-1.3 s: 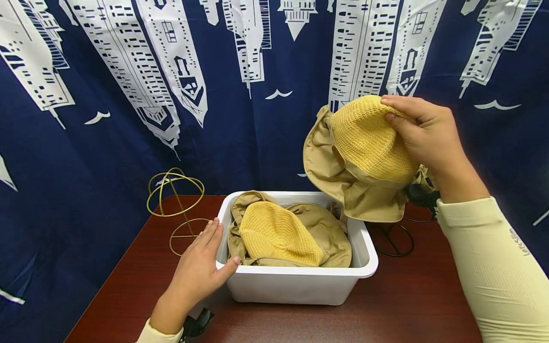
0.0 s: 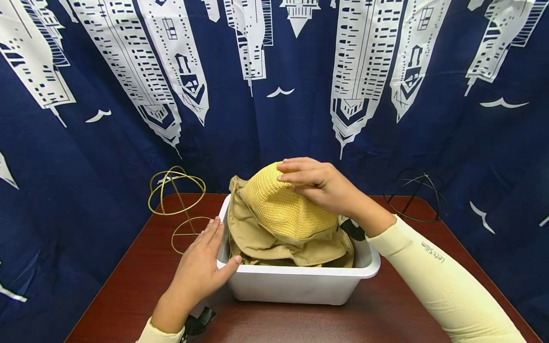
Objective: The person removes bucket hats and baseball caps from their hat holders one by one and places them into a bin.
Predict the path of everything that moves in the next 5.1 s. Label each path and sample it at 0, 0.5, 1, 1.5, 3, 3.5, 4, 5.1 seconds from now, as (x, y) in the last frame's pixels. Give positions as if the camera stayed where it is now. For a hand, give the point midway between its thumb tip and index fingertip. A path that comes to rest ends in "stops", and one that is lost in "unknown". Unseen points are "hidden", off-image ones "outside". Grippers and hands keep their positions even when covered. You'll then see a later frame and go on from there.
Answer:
khaki bucket hat with yellow knit crown: (289, 214) (286, 219) (287, 218) (287, 219) (288, 223) (287, 227) (285, 234) (286, 229)
right hand: (293, 185) (283, 216) (279, 230) (270, 222) (271, 228) (270, 231) (270, 235) (294, 202)

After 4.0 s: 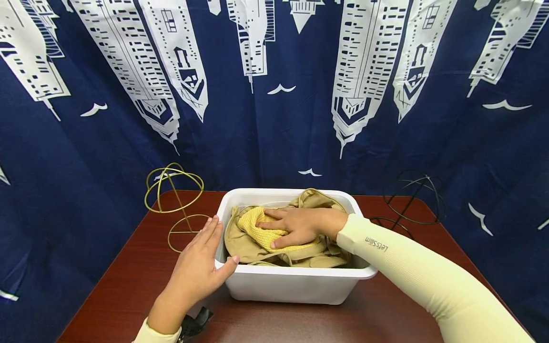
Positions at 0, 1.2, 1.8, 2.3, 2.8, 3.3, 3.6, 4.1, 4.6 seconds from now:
right hand: (270, 235) (295, 202) (263, 229) (265, 232) (268, 220) (294, 199) (286, 210) (273, 228) (275, 233)

